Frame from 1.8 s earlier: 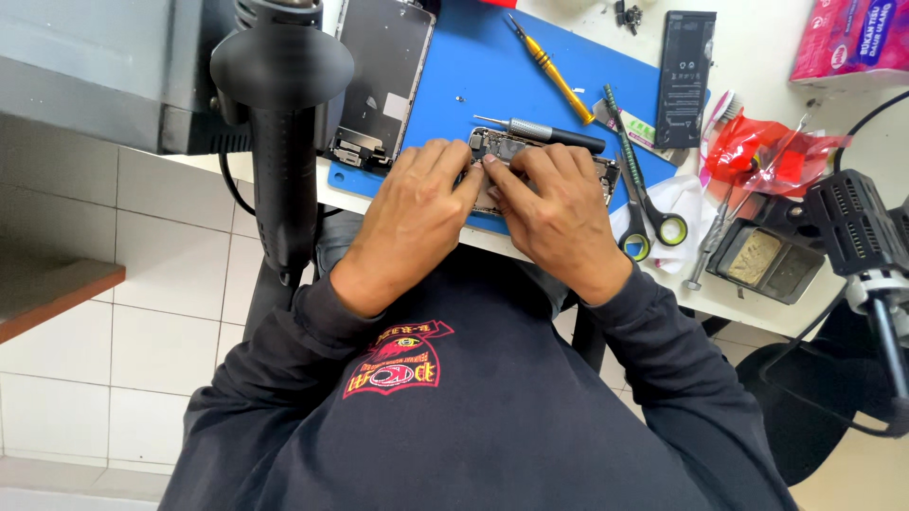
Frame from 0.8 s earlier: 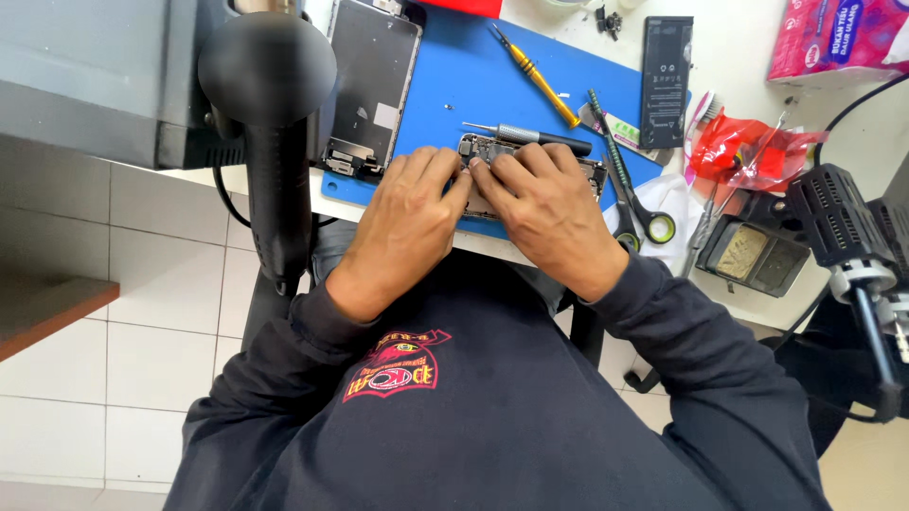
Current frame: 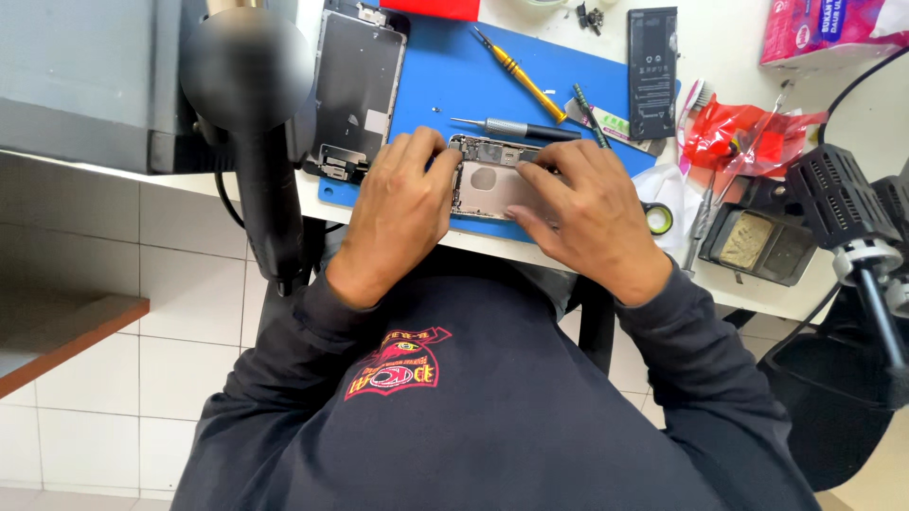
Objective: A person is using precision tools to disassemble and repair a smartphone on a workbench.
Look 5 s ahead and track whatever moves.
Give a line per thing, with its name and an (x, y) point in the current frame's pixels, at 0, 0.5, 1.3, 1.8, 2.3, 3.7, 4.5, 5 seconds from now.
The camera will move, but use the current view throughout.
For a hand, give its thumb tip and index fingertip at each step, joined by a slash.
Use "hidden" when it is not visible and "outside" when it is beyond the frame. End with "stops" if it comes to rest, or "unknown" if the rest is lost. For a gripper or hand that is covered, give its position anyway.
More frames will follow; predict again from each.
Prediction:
flat metal pry tool with label: (612, 124) (612, 124) (599, 117) (591, 113) (614, 121) stops
left hand: (444, 170)/(458, 160) (439, 165)/(449, 155) (451, 167)/(451, 152) (442, 167)/(451, 152) (462, 150)/(448, 139) (464, 143)/(455, 138) stops
right hand: (515, 203)/(522, 169) (588, 150)/(583, 131) (544, 141)/(548, 132) (589, 104)/(582, 88) (584, 166)/(580, 157) (578, 167)/(556, 162) (570, 163)/(557, 159) (585, 167)/(554, 158)

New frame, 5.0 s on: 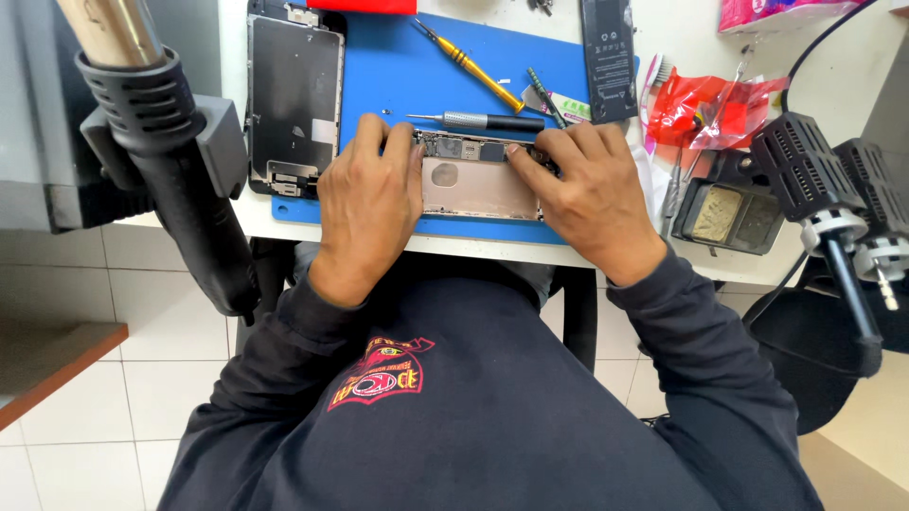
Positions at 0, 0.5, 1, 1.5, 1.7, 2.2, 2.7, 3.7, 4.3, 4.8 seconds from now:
left hand: (417, 145)/(409, 140) (418, 145)/(410, 138) (417, 144)/(409, 141) (416, 145)/(410, 140) (416, 144)/(408, 141) (466, 159)/(472, 151) (471, 176)/(495, 160) (482, 171)/(504, 154) (482, 176)/(501, 157) (484, 177)/(502, 164)

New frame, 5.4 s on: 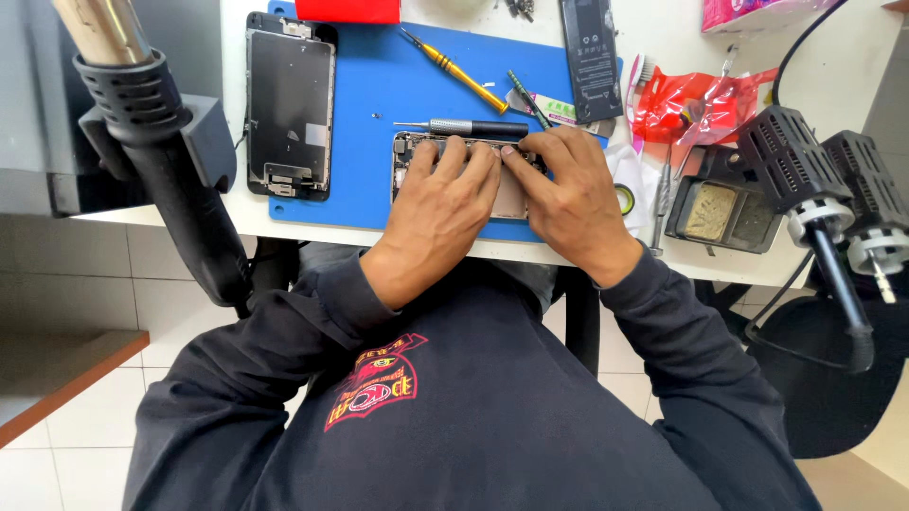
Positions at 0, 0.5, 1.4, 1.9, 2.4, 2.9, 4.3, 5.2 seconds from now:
left hand: (477, 179)/(489, 159) (471, 180)/(492, 157) (463, 170)/(484, 157) (464, 168)/(488, 153) (463, 171)/(483, 158) (469, 170)/(482, 162) (456, 174)/(487, 165) (472, 180)/(484, 170)
right hand: (530, 163)/(505, 151) (528, 160)/(501, 149) (534, 161)/(510, 147) (535, 171)/(508, 153) (525, 178)/(501, 166) (521, 179)/(501, 164) stops

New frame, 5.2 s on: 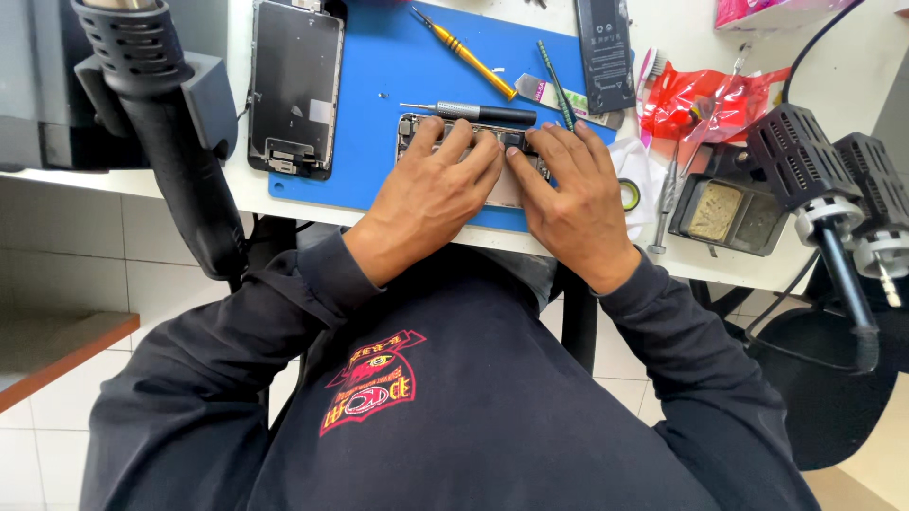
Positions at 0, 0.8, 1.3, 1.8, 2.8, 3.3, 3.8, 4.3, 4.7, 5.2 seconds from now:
green patterned tweezers: (558, 89) (558, 89) (563, 92) (571, 199) (553, 204) (549, 201) (547, 206) (548, 208) (546, 207) (554, 211)
right hand: (520, 167)/(510, 152) (524, 143)/(526, 135) (574, 124)/(577, 108) (537, 182)/(565, 182) (526, 185)/(540, 185) (522, 183)/(535, 185) (519, 184)/(534, 186) (517, 183)/(532, 186) (517, 182)/(530, 185) (524, 183)/(539, 188)

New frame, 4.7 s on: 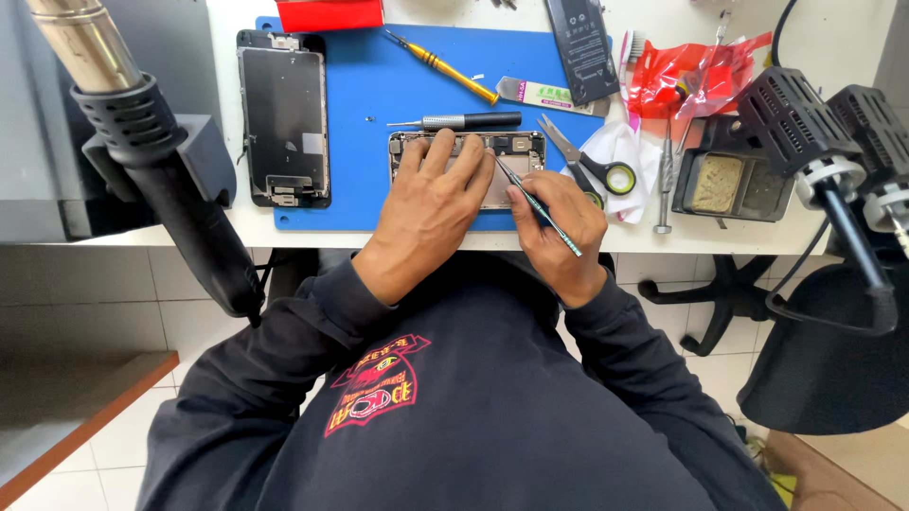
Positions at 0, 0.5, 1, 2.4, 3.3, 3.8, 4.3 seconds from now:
green patterned tweezers: (538, 207) (547, 212) (545, 206) (534, 72) (471, 54) stops
silver and black screwdriver: (457, 121) (457, 121) (457, 121) (457, 121) (440, 122) (437, 124) (453, 69)
opened smartphone body: (469, 170) (467, 172) (467, 171) (445, 169) stops
left hand: (469, 175)/(488, 157) (454, 171)/(482, 151) (457, 171)/(490, 154) (375, 143)/(384, 105) (360, 140)/(364, 99) (338, 145)/(333, 101) (352, 142)/(351, 102)
right hand: (509, 186)/(522, 186) (515, 186)/(530, 188) (516, 182)/(529, 186) (546, 128)/(569, 103) (463, 128)/(456, 112) (455, 130)/(459, 118) (480, 86)/(488, 73)

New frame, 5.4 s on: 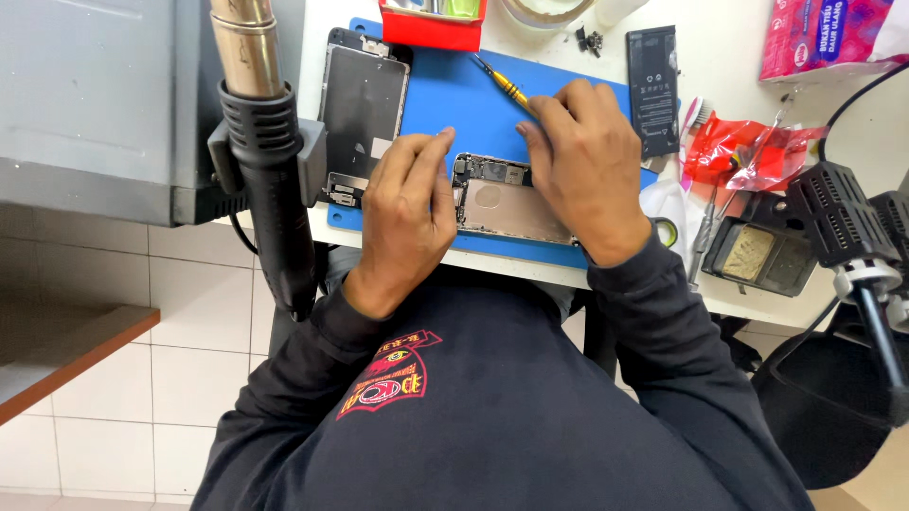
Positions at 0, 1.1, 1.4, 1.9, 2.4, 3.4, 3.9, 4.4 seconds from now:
green patterned tweezers: (586, 110) (586, 110) (586, 110) (586, 110) (601, 142) (558, 171) (559, 173) (567, 166)
left hand: (434, 162)/(450, 130) (454, 186)/(472, 169) (453, 185)/(473, 168) (454, 183)/(474, 165) (448, 189)/(470, 168) stops
right hand: (526, 122)/(536, 107) (551, 172)/(544, 159) (559, 139)/(561, 125) (592, 171)/(612, 155) (598, 157)/(611, 150) (534, 175)/(547, 165) (532, 176)/(545, 169) (541, 164)/(552, 158)

